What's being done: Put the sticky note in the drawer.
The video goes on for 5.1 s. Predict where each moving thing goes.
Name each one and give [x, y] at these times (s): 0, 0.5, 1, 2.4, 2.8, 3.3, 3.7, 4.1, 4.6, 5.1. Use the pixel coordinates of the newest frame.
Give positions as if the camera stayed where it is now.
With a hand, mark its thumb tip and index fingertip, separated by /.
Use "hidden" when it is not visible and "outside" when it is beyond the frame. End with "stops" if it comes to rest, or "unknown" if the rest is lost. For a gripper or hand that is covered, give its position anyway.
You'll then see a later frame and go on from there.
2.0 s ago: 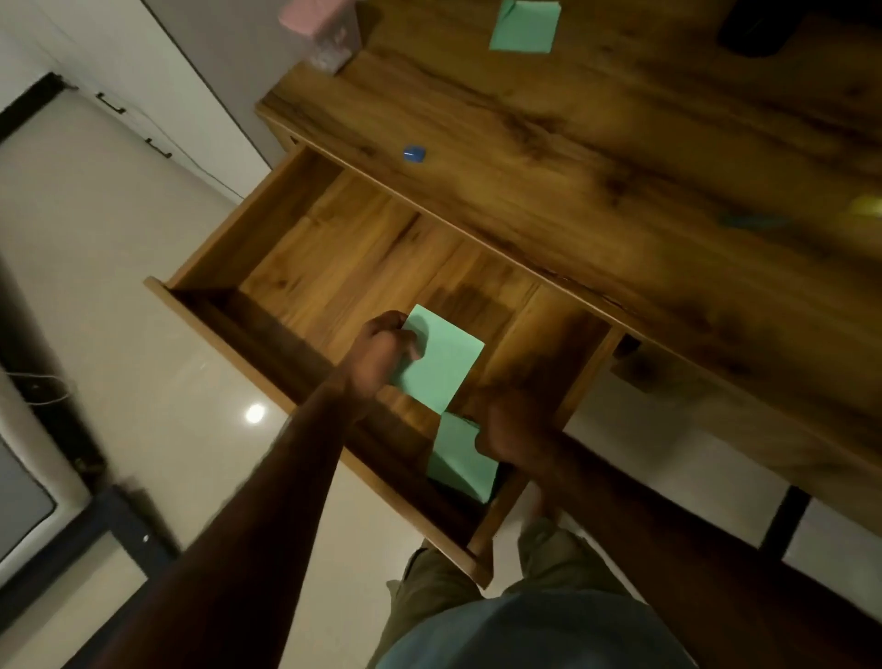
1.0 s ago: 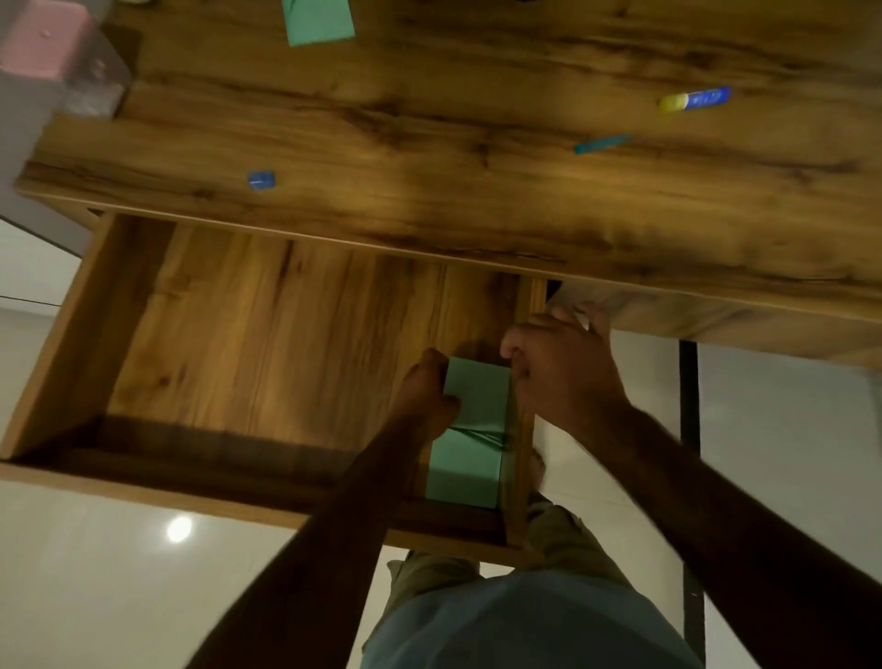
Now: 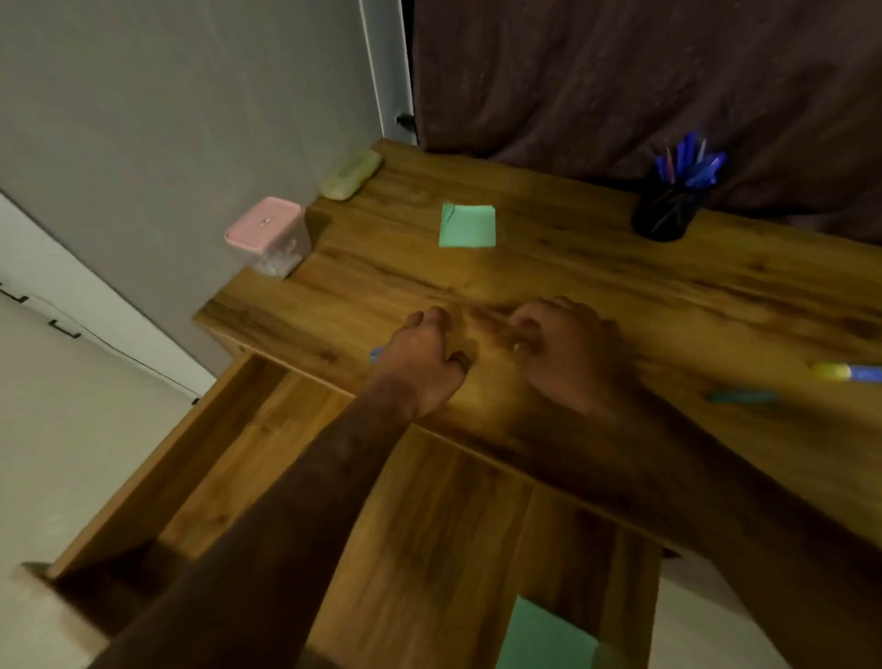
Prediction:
green sticky note pad with curled corner: [467, 226] [467, 226] [460, 239] [499, 554] [546, 554] [566, 553] [571, 569] stops
blue glue stick with yellow cap: [849, 372] [849, 372] [849, 372] [849, 372] [849, 372] [849, 372] [849, 372] [849, 372] [840, 368] [762, 358]
left hand: [465, 353]/[449, 323] [460, 253]/[436, 240] [442, 240]/[431, 243] [474, 568]/[471, 550] [523, 566]/[528, 547] [543, 562]/[542, 521] [550, 558]/[543, 524] [693, 489]/[699, 487] [769, 394]/[764, 360] [728, 381]/[697, 353]
right hand: [517, 346]/[509, 323] [479, 239]/[492, 230] [484, 240]/[486, 232] [658, 641]/[647, 587] [617, 649]/[601, 593] [618, 641]/[606, 590] [639, 620]/[627, 570] [804, 491]/[798, 454] [846, 403]/[819, 345] [746, 376]/[743, 347]

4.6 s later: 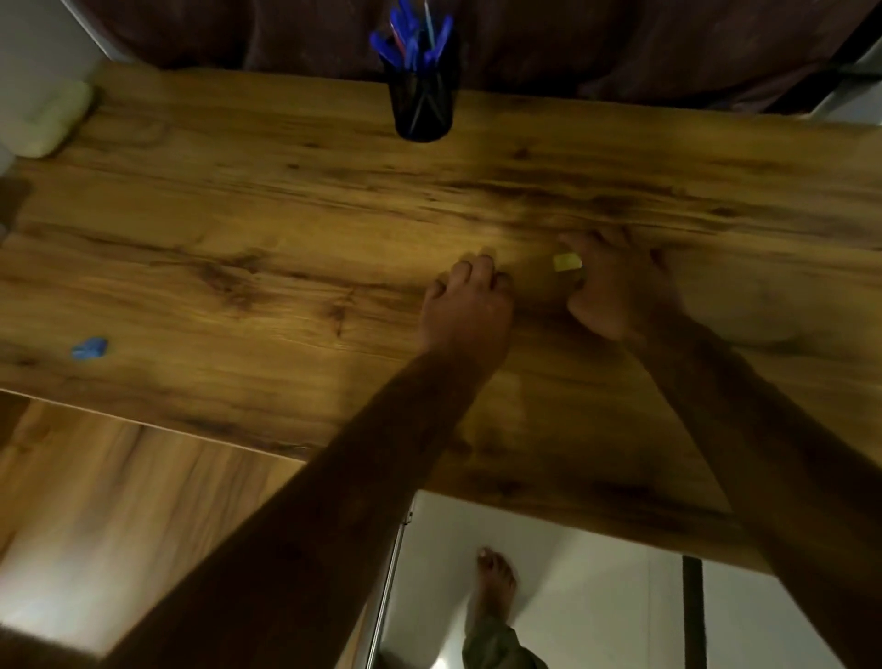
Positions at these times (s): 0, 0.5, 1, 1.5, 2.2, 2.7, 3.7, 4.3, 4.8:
blue glue stick with yellow cap: [569, 262] [458, 274] [117, 369] [86, 383] [87, 474] [68, 452] [48, 487] [39, 507] [39, 507]
thin teal pencil lead case: hidden hidden hidden hidden hidden hidden [30, 528] outside outside
small blue sharpener: [90, 349] [90, 349] [97, 350] [97, 378] [97, 478] [75, 453] stops
left hand: [499, 306]/[501, 268] [412, 311]/[397, 281] [81, 386]/[57, 336] [51, 410]/[63, 378] [41, 539]/[38, 518] [38, 538]/[62, 516] [25, 529]/[51, 508] outside outside
right hand: [577, 298]/[560, 239] [453, 296]/[450, 263] [102, 377]/[77, 320] [78, 401]/[79, 364] [69, 491]/[77, 463] [47, 472]/[62, 430] [44, 514]/[48, 468] outside outside

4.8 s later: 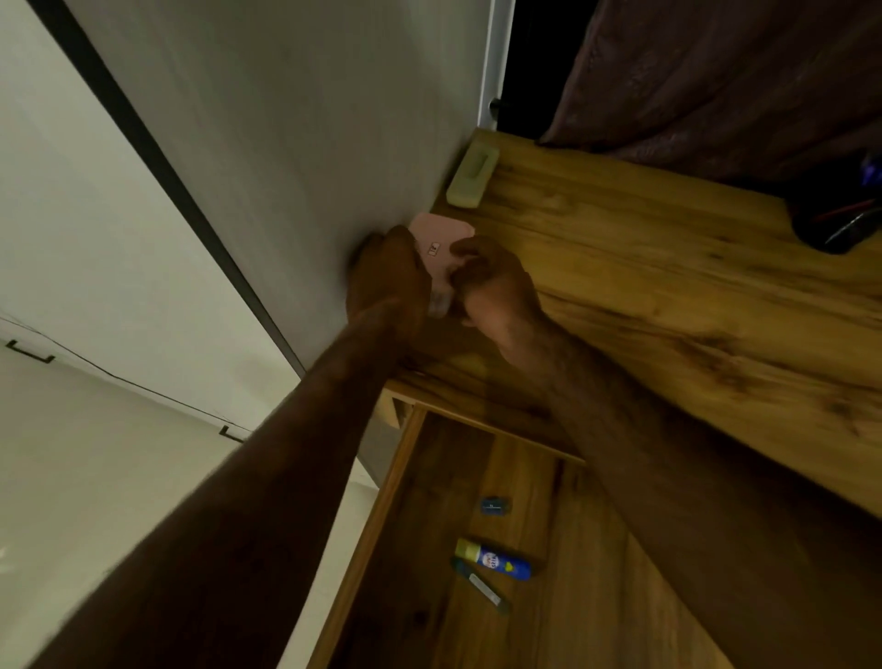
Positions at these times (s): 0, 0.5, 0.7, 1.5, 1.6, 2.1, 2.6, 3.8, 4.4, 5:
clear container with pink lid: [440, 251] [453, 370] [464, 518] outside outside outside stops
pale green plastic case: [473, 175] [473, 175] [473, 175] [473, 175] [473, 175] [473, 175] [473, 175] [465, 213] [492, 483] [449, 476]
left hand: [406, 248]/[403, 245] [426, 373]/[421, 327] [449, 526]/[438, 452] [386, 661]/[386, 565] [387, 662]/[386, 581] [422, 566]/[416, 548] [484, 267]/[458, 231] [453, 242]/[451, 236] [465, 544]/[462, 505] [446, 550]/[441, 508]
right hand: [457, 265]/[450, 246] [483, 384]/[505, 326] [489, 536]/[508, 477] outside/[446, 619] outside/[439, 624] [467, 578]/[469, 543] [497, 273]/[483, 258] [471, 247]/[489, 231] [488, 570]/[503, 508] [445, 529]/[453, 500]

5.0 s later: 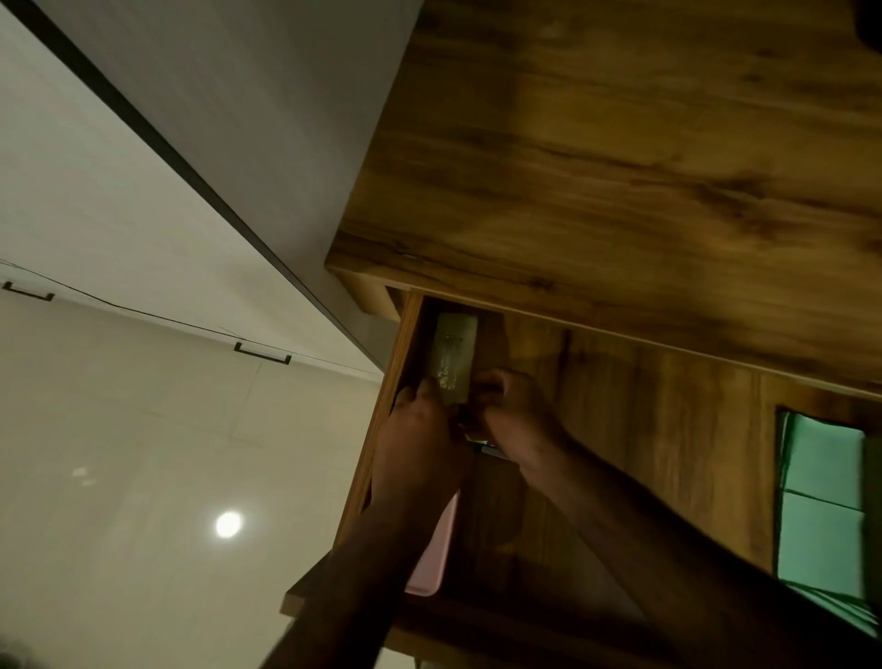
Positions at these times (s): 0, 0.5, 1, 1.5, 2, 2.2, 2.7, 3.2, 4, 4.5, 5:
blue glue stick with yellow cap: hidden hidden [502, 441] [499, 451] [501, 413] [501, 413] stops
left hand: [455, 425]/[447, 389] [468, 431]/[436, 379] [479, 447]/[478, 421] [479, 455]/[480, 440] [462, 459]/[465, 445] [461, 459]/[464, 445] [466, 461]/[465, 452] [479, 457]/[478, 447] [534, 450]/[531, 375] [625, 516]/[639, 418] outside
right hand: [453, 407]/[459, 381] [466, 400]/[467, 363] [519, 454]/[513, 427] [506, 469]/[498, 433] [521, 429]/[508, 393] [522, 435]/[513, 390] [500, 458]/[498, 441] [496, 380]/[492, 364] [557, 442]/[568, 382] [649, 509]/[694, 422] outside

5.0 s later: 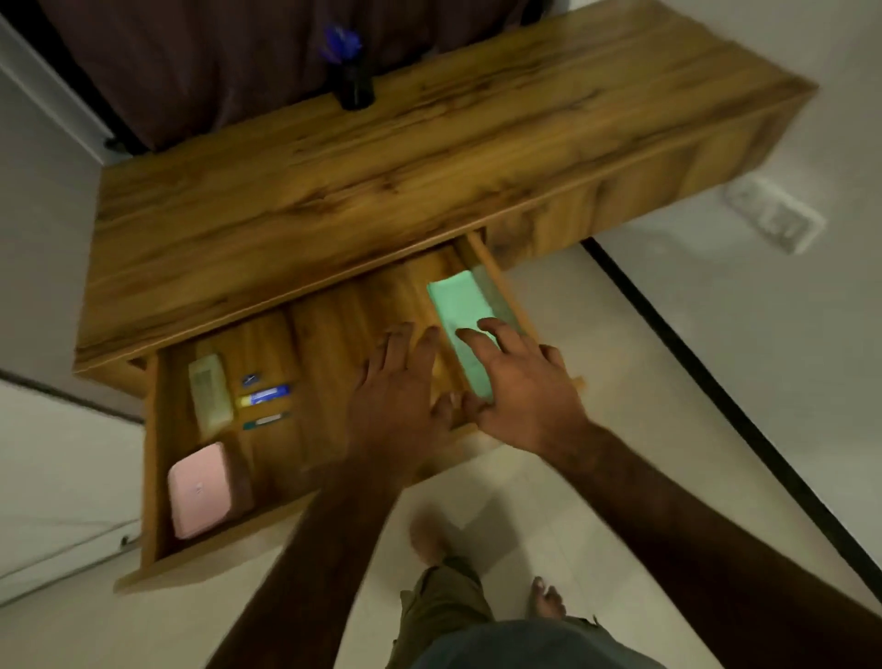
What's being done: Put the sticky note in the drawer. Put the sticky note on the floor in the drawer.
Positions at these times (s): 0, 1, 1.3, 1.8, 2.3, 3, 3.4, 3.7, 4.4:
blue sticky note pad: hidden [744, 649] [744, 649] [744, 649] [744, 649] [744, 649] [744, 656] [743, 654] outside
left hand: [453, 392]/[431, 326] outside outside outside outside outside [722, 656]/[763, 654] [722, 655]/[755, 635] outside
right hand: [458, 397]/[463, 327] outside outside outside outside outside outside outside outside

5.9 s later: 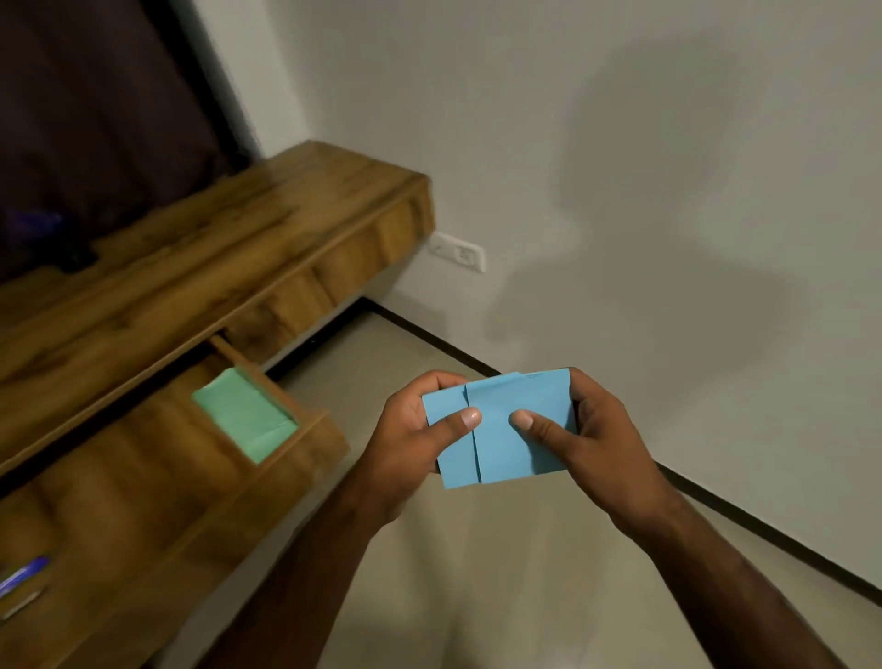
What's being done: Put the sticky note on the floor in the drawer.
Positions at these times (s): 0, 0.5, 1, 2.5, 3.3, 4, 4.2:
blue sticky note pad: [452, 437] [58, 546] [76, 509] [218, 482] stops
blue sticky note pad: [522, 426] [175, 488] [172, 430] [196, 455] stops
left hand: [476, 411]/[470, 392] [97, 501]/[99, 482] [75, 492]/[65, 489] [208, 490]/[160, 477] [206, 472]/[183, 451] [231, 436]/[214, 393] [290, 426]/[280, 378]
right hand: [520, 411]/[523, 384] [160, 482]/[165, 451] [162, 416]/[168, 404] [205, 441]/[199, 427] [218, 449]/[204, 432] [249, 428]/[239, 376] [307, 417]/[306, 363]

